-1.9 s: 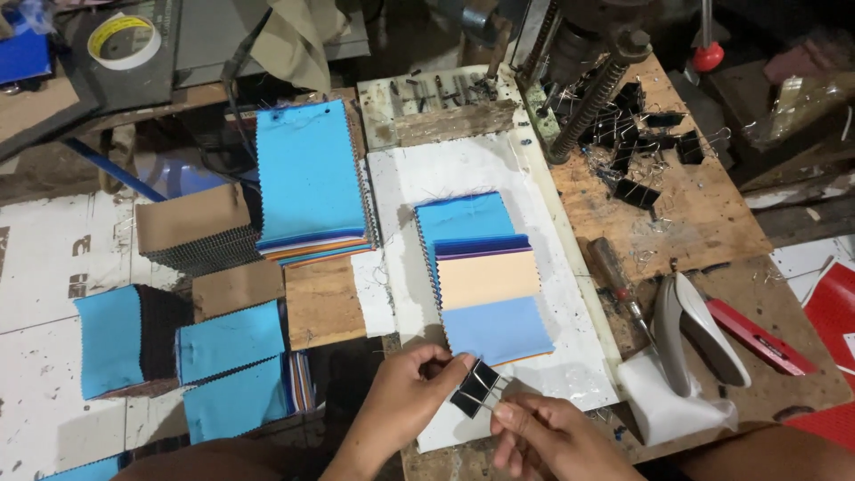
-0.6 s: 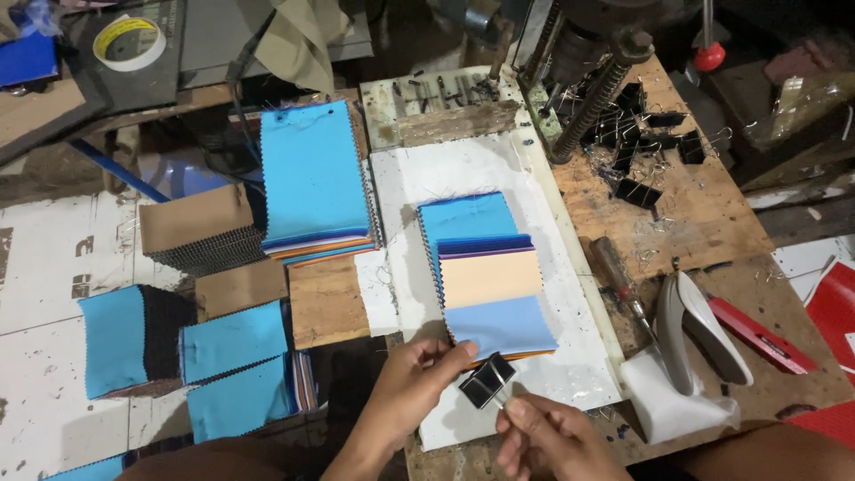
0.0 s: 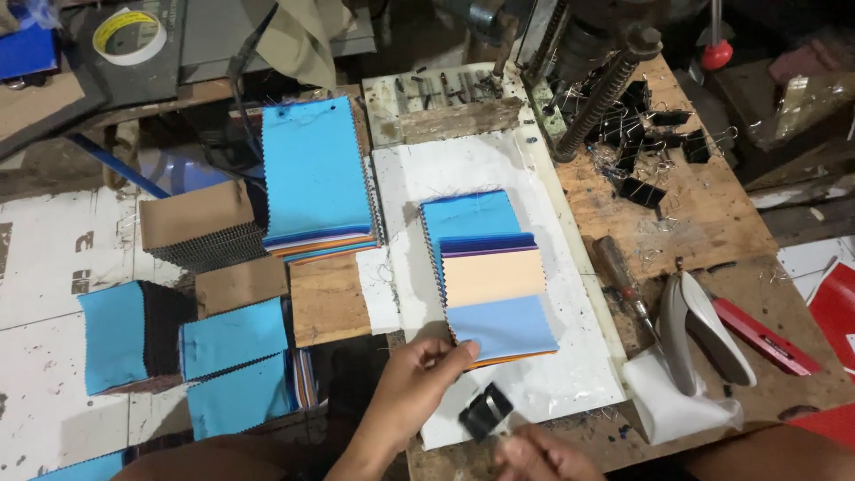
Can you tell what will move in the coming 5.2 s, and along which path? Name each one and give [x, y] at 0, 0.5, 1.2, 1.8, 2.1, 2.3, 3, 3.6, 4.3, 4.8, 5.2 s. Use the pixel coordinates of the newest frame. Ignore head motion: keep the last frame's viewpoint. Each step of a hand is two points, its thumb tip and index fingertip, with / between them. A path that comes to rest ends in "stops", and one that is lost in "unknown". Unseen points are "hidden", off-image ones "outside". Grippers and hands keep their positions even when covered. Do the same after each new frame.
black binder clip: [486, 412] [477, 421] [482, 387] [488, 372] [519, 351] [510, 348] [510, 347] [510, 364] [510, 364] hidden hidden
blue-topped fabric swatch stack: [488, 278] [488, 278] [486, 278] [484, 278] [485, 278] [486, 277] [484, 275] [489, 281] [488, 283] [496, 301] [513, 337]
grey and white stapler: [700, 329] [700, 329] [700, 329] [700, 329] [700, 329] [700, 329] [700, 329] [700, 329] [700, 329] [689, 304] [590, 293]
left hand: [475, 344]/[465, 370] [474, 349]/[465, 385] [473, 343]/[471, 369] [472, 352]/[456, 384] [472, 353]/[456, 386] [474, 355]/[464, 385] [473, 355]/[465, 384] [484, 308]/[437, 246] [453, 277]/[461, 252] [434, 242]/[432, 218] [429, 307]/[423, 292]
right hand: [509, 437]/[496, 460] [495, 451]/[494, 447] [503, 408]/[492, 436] [513, 397]/[497, 428] [539, 378]/[516, 405] [530, 371]/[505, 401] [527, 371]/[494, 390] [563, 285]/[562, 260] [587, 294]/[567, 296] [667, 344]/[657, 295] [617, 320]/[601, 258]

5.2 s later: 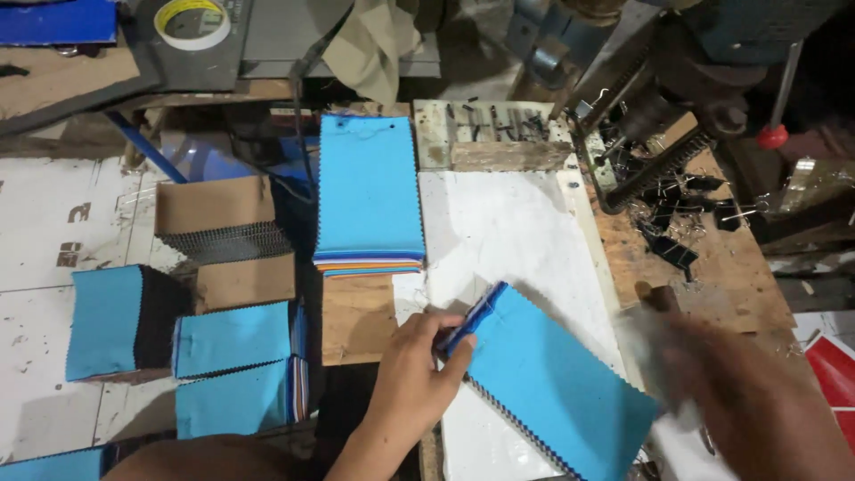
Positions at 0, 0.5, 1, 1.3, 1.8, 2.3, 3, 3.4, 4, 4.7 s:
blue-topped fabric swatch stack: [554, 382] [521, 349] [511, 348] [510, 340] [528, 342] [536, 354] [540, 352] [549, 367] [552, 384] [561, 363]
grey and white stapler: [655, 354] [517, 364] [506, 355] [503, 352] [493, 352] [498, 361] [492, 342] [510, 364] [747, 393] [840, 411]
left hand: [471, 340]/[462, 322] [469, 341]/[458, 339] [467, 340]/[460, 335] [467, 340]/[461, 337] [468, 335]/[459, 340] [466, 334]/[461, 343] [464, 334]/[459, 343] [463, 335]/[460, 346] [485, 404]/[484, 368] [563, 389]/[481, 323]
right hand: [669, 382]/[655, 317] [524, 383]/[507, 339] [521, 382]/[513, 345] [517, 382]/[514, 345] [515, 381]/[510, 341] [509, 387]/[504, 340] [505, 381]/[489, 328] [512, 379]/[501, 339] [725, 354]/[720, 331] [629, 385]/[611, 358]

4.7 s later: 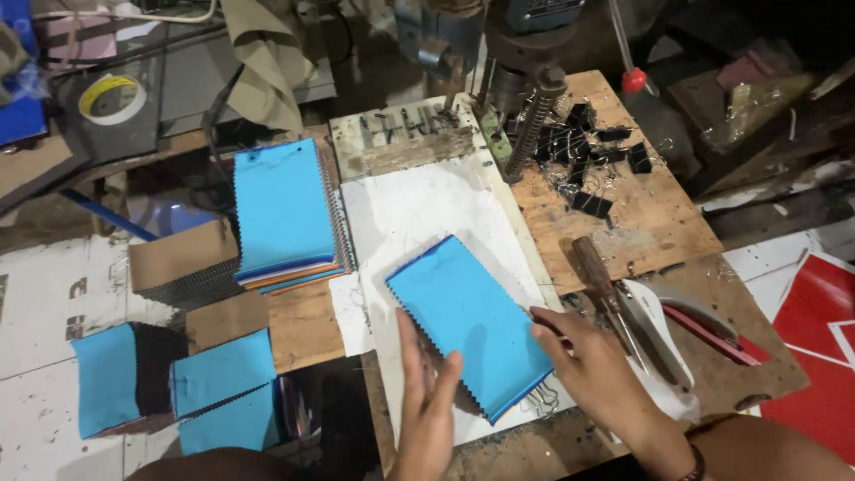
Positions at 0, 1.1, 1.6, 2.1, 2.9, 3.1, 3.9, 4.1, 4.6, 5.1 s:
black binder clip: [540, 395] [478, 414] [450, 409] [429, 401] [407, 378] hidden hidden hidden hidden [375, 192]
blue-topped fabric swatch stack: [470, 325] [474, 316] [473, 318] [480, 322] [473, 315] [482, 287] [454, 190] stops
left hand: [451, 344]/[394, 305] [460, 285]/[420, 238] [419, 389]/[406, 354] [372, 368]/[391, 369] [412, 329]/[381, 318] [416, 279]/[383, 260] [387, 174]/[365, 168] [381, 169]/[359, 165] [390, 169]/[361, 163] [429, 248]/[411, 208]
right hand: [535, 332]/[531, 312] [508, 291]/[520, 264] [500, 245]/[493, 239] [521, 263]/[517, 250] [538, 271]/[537, 259] [549, 264]/[557, 254] [517, 164]/[517, 155] [511, 156]/[511, 154] [513, 156]/[514, 151] [530, 206]/[528, 191]

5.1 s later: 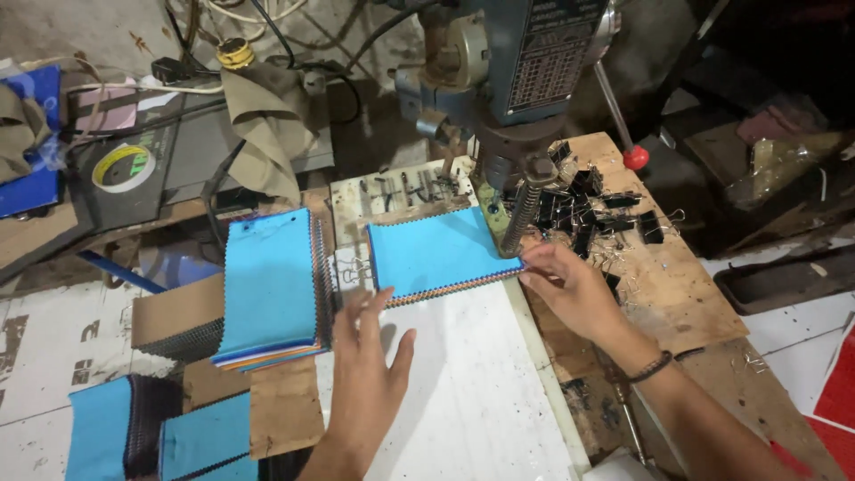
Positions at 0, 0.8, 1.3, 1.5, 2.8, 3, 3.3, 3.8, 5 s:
drill press lever with red knobs: [615, 110] [615, 110] [615, 110] [615, 110] [615, 110] [701, 1] [681, 64] [637, 101] [609, 94]
left hand: [409, 329]/[392, 287] [393, 311]/[395, 292] [391, 311]/[396, 292] [391, 311]/[396, 293] [508, 281]/[473, 211] [501, 280]/[474, 215] [504, 275]/[478, 212] stops

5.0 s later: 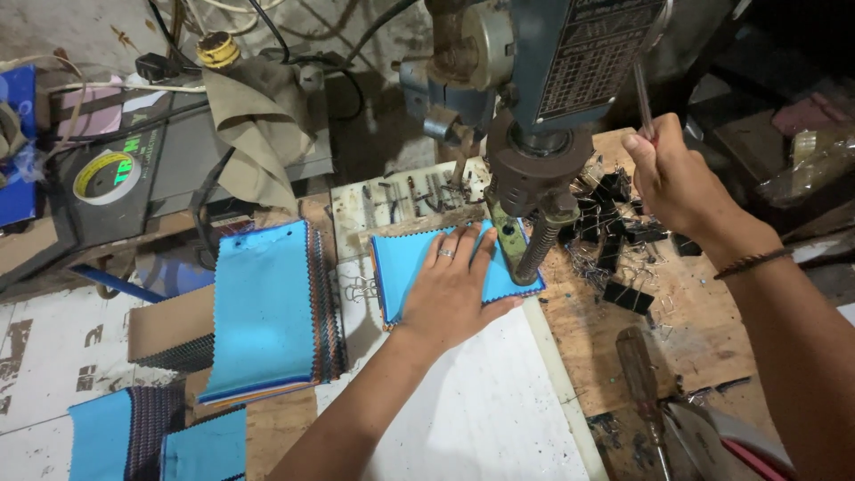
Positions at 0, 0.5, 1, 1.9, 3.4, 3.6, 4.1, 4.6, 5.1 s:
drill press lever with red knobs: [643, 96] [638, 94] [635, 93] [629, 91] [632, 86] [633, 86] [633, 86] [632, 88] outside
left hand: [520, 299]/[491, 229] [520, 299]/[491, 229] [519, 299]/[492, 229] [518, 299]/[492, 231] [524, 298]/[494, 229] [525, 299]/[495, 229] [525, 299]/[495, 230] [525, 299]/[496, 233] [791, 57]/outside
right hand: [628, 139]/[642, 157] [624, 135]/[636, 150] [621, 130]/[632, 144] [620, 123]/[626, 130] [617, 122]/[625, 136] [617, 120]/[624, 134] [620, 119]/[623, 130] [617, 116]/[620, 131] [617, 172]/[620, 176]

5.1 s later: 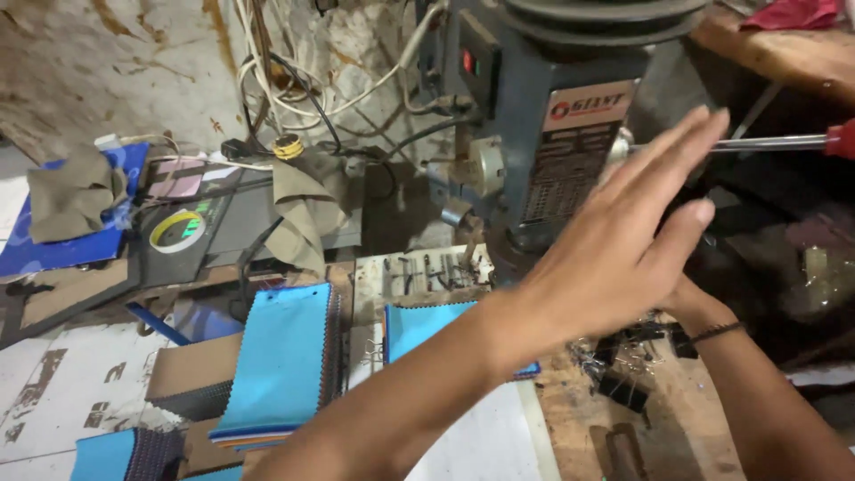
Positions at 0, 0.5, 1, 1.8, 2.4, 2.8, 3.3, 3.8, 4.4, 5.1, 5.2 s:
blue-topped fabric swatch stack: [434, 331] [434, 331] [434, 331] [460, 344] stops
drill press lever with red knobs: [748, 143] [762, 146] [699, 156] [695, 172] [707, 171] [707, 175] [700, 180] [686, 187] [678, 196] stops
left hand: [699, 211]/[720, 124] [677, 206]/[749, 132] [616, 306]/[663, 289] [499, 344]/[496, 324] stops
right hand: [607, 274]/[611, 278] [792, 107]/[734, 107] [698, 136]/[724, 179] [718, 149]/[737, 207] [734, 149]/[749, 200] [737, 156]/[740, 191] [726, 158]/[742, 212] [725, 164]/[736, 231] [716, 180]/[718, 251] stops

